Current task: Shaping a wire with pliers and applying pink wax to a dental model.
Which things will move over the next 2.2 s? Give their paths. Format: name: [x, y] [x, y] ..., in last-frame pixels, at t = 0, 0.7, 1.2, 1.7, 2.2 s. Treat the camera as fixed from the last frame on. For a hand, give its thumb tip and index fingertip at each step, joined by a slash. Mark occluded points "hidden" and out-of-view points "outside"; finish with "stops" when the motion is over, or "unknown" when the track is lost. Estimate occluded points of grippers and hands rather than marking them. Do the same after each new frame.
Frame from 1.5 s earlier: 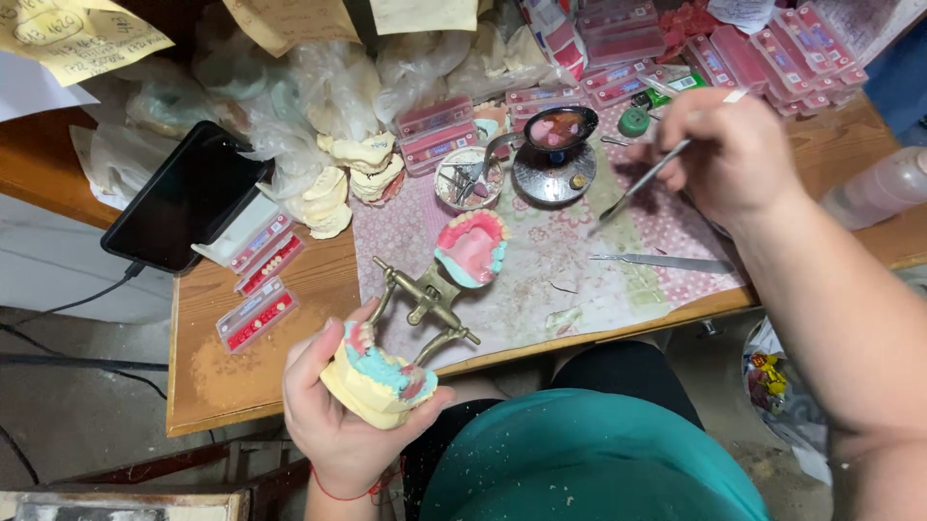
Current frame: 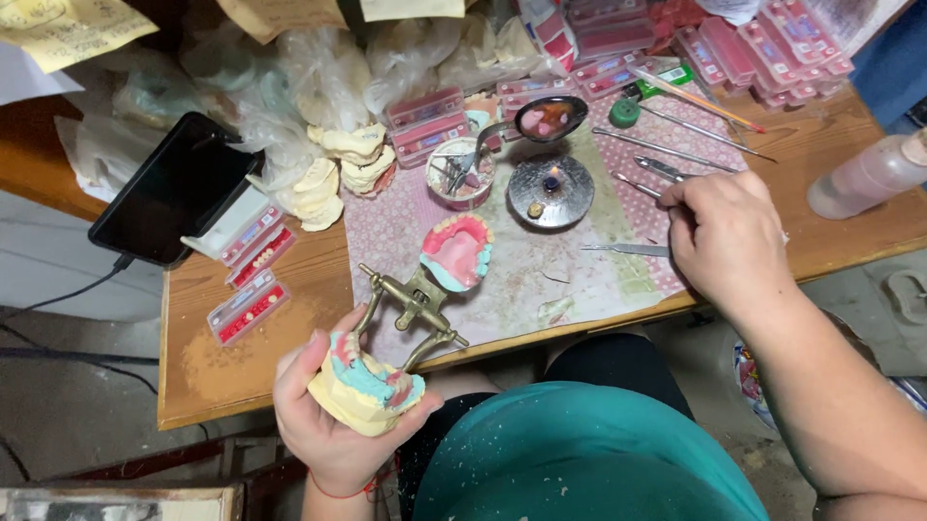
brass articulator with dental models: [414, 311] [388, 325] [368, 347] [316, 334] [233, 386]
flat steel tweezers: [643, 250] [602, 253] [627, 214] [643, 232] [643, 232]
left hand: [435, 403]/[319, 342] [399, 440]/[283, 345] [360, 485]/[245, 352] [326, 437]/[194, 355] [277, 482]/[92, 455]
right hand: [682, 208]/[668, 205] [607, 243]/[628, 258] [650, 227]/[638, 230] [631, 256]/[625, 247] [363, 427]/[341, 305]

